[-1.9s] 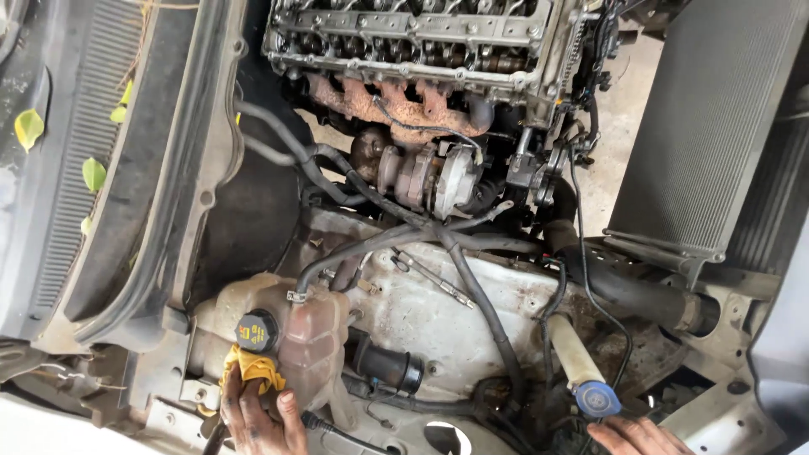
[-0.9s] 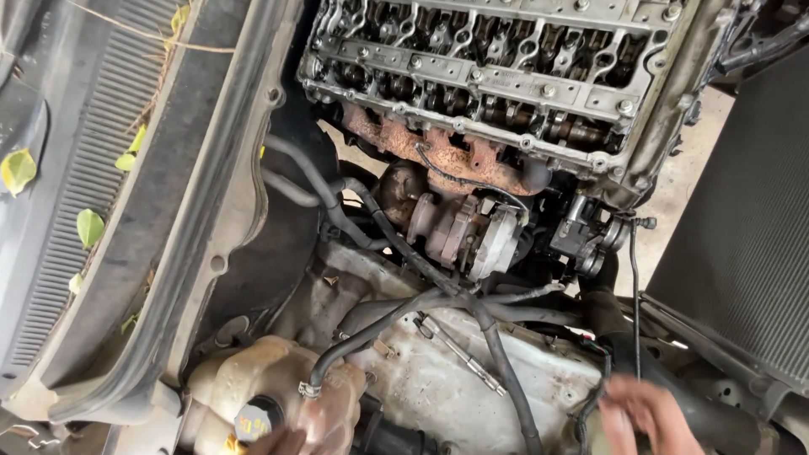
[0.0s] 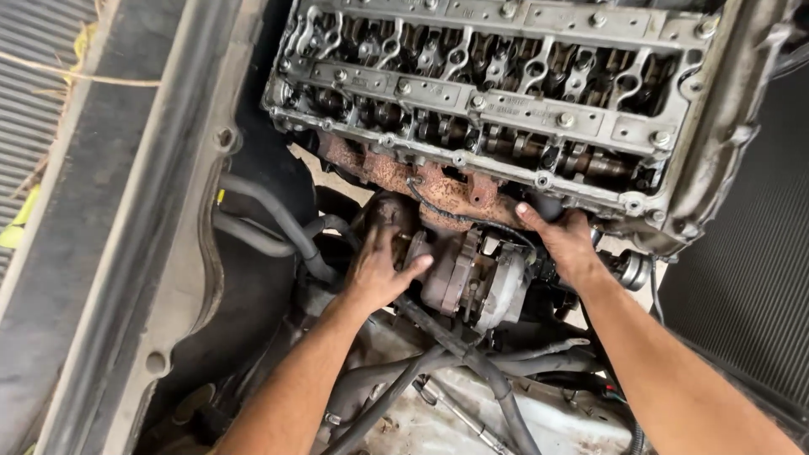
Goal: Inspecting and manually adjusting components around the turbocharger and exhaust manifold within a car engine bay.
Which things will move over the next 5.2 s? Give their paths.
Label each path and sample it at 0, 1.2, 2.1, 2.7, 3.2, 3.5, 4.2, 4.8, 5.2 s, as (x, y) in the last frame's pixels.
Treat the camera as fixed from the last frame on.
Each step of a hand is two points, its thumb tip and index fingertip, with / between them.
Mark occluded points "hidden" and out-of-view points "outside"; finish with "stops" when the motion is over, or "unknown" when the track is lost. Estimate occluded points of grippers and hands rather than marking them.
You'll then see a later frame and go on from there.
left hand: (427, 260)/(396, 233) (410, 294)/(383, 281) (407, 297)/(384, 285) (404, 294)/(381, 286) (416, 196)/(404, 205) (423, 210)/(422, 213) (435, 199)/(438, 206) (442, 209)/(434, 207) (441, 210)/(432, 198)
right hand: (525, 211)/(540, 219) (528, 213)/(541, 212) (517, 208)/(531, 204) (509, 206)/(522, 198) (528, 205)/(538, 207) (536, 201)/(543, 210) (516, 197)/(535, 219) (514, 200)/(532, 204) (515, 204)/(528, 218)

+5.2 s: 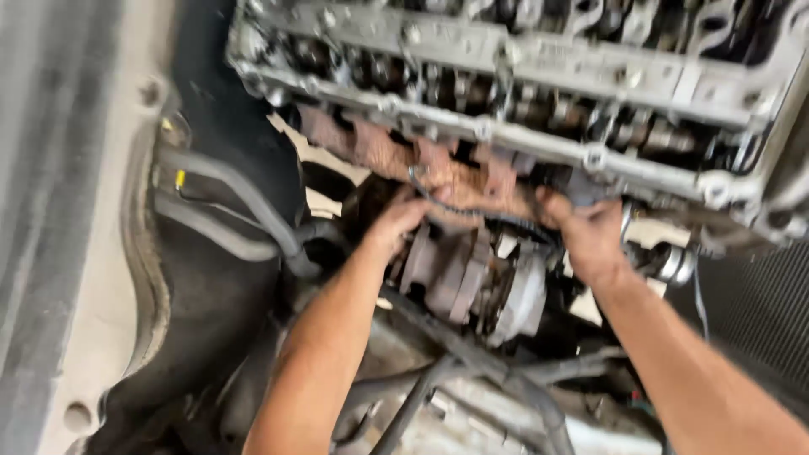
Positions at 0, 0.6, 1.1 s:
rusty exhaust manifold with turbocharger: (455, 225) (451, 220) (438, 209)
left hand: (445, 195)/(433, 180) (444, 190)/(427, 188) (430, 182)/(423, 179)
right hand: (537, 189)/(551, 207) (531, 187)/(544, 198) outside

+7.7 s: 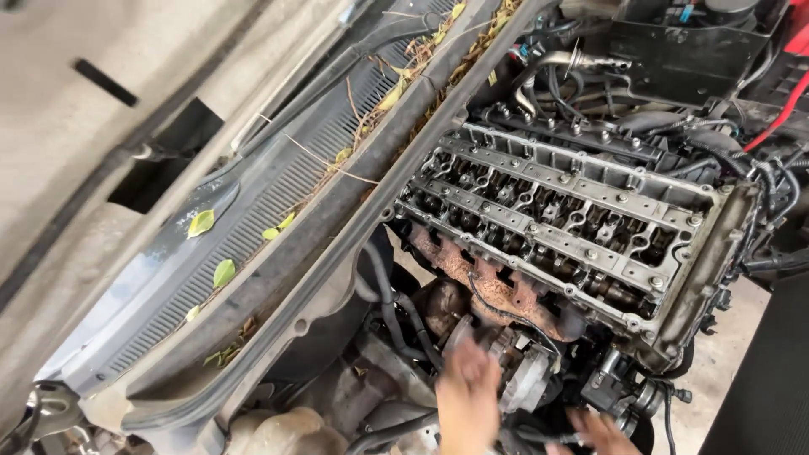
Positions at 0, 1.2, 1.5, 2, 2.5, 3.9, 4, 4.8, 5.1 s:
left hand: (485, 359)/(473, 348) (446, 299)/(432, 291) (447, 301)/(432, 293) (447, 301)/(432, 288) (447, 301)/(430, 288) (418, 235)/(420, 236) (413, 234)/(427, 233) (427, 238)/(435, 252) (430, 244)/(432, 251)
right hand: (535, 427)/(568, 394) (533, 336)/(558, 356) (550, 328)/(570, 338) (551, 335)/(558, 325) (549, 337)/(557, 327) (549, 329)/(556, 326) (549, 330)/(556, 326) (549, 338)/(559, 331) (547, 336)/(557, 334)

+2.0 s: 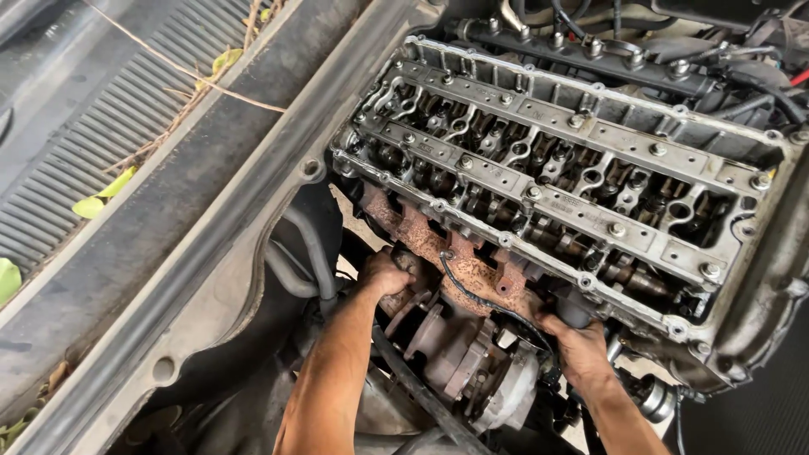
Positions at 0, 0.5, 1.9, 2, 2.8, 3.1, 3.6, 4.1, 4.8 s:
dark brown exhaust downpipe: (408, 274) (404, 276) (410, 277) (410, 277) (410, 277) (410, 277) (410, 277) (410, 277) (424, 281)
left hand: (412, 282)/(392, 265) (411, 282)/(389, 265) (370, 201)/(375, 201) (363, 200)/(382, 196) (382, 203)/(394, 221) (388, 210)/(391, 218) (396, 200)/(396, 211) (438, 306)/(426, 293) (451, 332)/(447, 299)

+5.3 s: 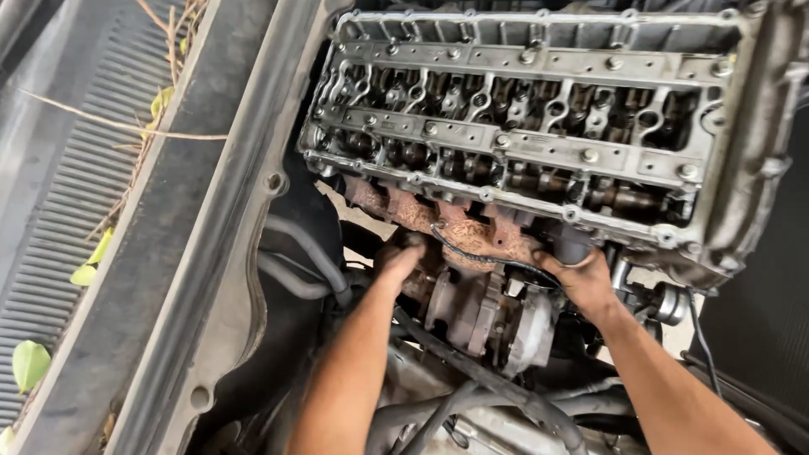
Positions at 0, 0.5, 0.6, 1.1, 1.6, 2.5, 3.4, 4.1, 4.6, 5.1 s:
branched black rubber hose: (480, 377) (480, 377) (480, 377) (480, 377) (479, 376) (447, 404) (437, 393) (418, 390) (433, 382) (414, 385)
left hand: (418, 251)/(405, 255) (407, 263)/(398, 253) (408, 265)/(398, 250) (422, 262)/(407, 244) (418, 262)/(397, 238) (424, 260)/(407, 244) (424, 259)/(405, 253) (421, 256)/(402, 240) (421, 253)/(401, 241) (416, 259)/(405, 256)
right hand: (531, 261)/(551, 247) (524, 266)/(543, 254) (527, 268)/(544, 254) (518, 258)/(536, 244) (497, 423)/(509, 382) (442, 409)/(458, 368) (420, 399)/(452, 379) (424, 381)/(452, 371) (411, 381)/(444, 374) (407, 406)/(422, 395)

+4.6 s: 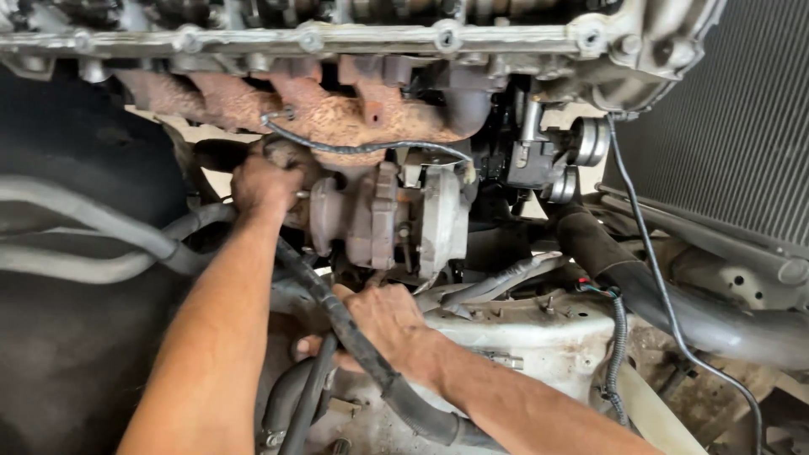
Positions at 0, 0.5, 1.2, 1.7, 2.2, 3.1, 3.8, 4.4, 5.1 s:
dark brown exhaust downpipe: (284, 167) (280, 171) (275, 178) (264, 176) (259, 178) (263, 182) (244, 177) (272, 171) (272, 171)
branched black rubber hose: (346, 329) (319, 343) (348, 331) (354, 333) (363, 323) (340, 299) stops
left hand: (297, 173)/(266, 165) (287, 183)/(273, 183) (293, 175)/(264, 178) (292, 173)/(260, 182) (280, 178)/(256, 185) (280, 179)/(251, 170) (268, 178)/(239, 167) (398, 236)/(384, 223) (463, 265)/(451, 253)
right hand: (308, 348)/(351, 319) (315, 376)/(332, 354) (412, 339)/(399, 327) (394, 360)/(414, 318) (421, 349)/(429, 329) (448, 201)/(447, 219) (427, 206)/(422, 219) (432, 205)/(428, 219) (433, 204)/(430, 221)

